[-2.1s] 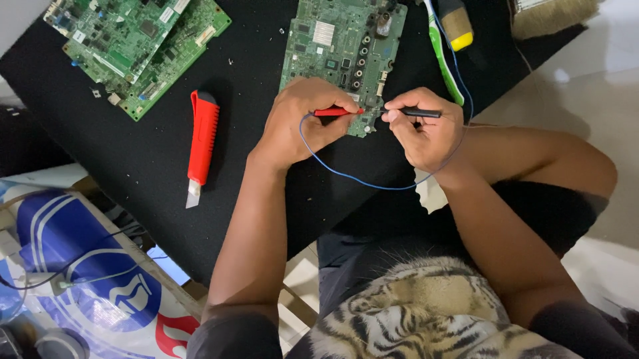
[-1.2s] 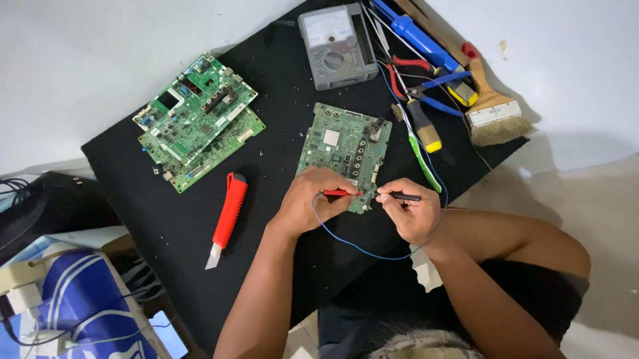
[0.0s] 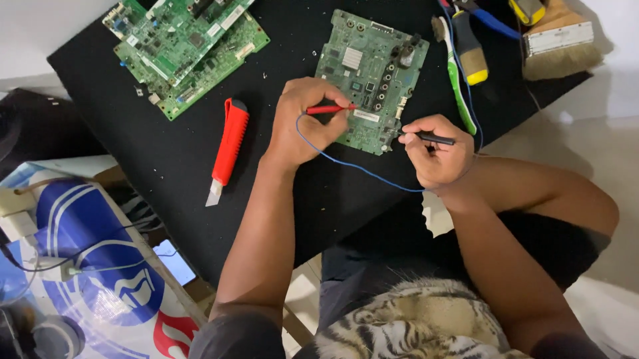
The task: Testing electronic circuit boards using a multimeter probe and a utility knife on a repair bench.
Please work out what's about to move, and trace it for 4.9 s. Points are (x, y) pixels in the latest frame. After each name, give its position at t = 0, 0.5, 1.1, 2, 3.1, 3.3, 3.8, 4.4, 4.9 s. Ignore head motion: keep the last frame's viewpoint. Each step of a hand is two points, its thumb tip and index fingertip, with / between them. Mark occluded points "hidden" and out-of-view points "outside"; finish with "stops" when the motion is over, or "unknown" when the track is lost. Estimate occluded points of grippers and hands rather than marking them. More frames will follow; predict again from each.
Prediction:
red multimeter probe: (329, 109) (318, 112) (321, 110) (301, 100) (325, 114) (338, 117) (343, 117) stops
black multimeter probe: (429, 137) (430, 137) (432, 138) (417, 130) (443, 135) (432, 129) (420, 137) (413, 142) (412, 143)
left hand: (348, 108)/(349, 106) (330, 119)/(334, 118) (335, 116)/(337, 116) (327, 98)/(322, 96) (346, 115)/(345, 115) (352, 118)/(355, 120) (358, 117)/(360, 119) stops
right hand: (414, 127)/(406, 124) (410, 129)/(407, 128) (416, 131)/(409, 124) (374, 149)/(398, 116) (430, 127)/(424, 107) (421, 120)/(413, 106) (400, 126)/(399, 125) (396, 131)/(394, 130) (394, 132)/(393, 132)

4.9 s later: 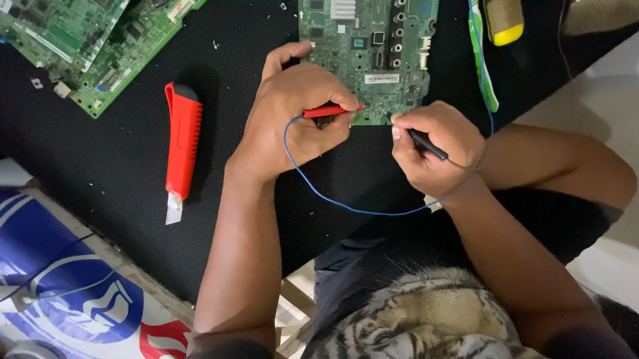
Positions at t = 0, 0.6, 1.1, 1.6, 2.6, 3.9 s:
black multimeter probe: (420, 139) (416, 140) (419, 142) (422, 140) (430, 130) (438, 114)
right hand: (397, 124)/(395, 123) (395, 124)/(394, 119) (399, 125)/(396, 123) (403, 122)/(400, 122) (407, 118)/(403, 115) (411, 106)/(407, 105)

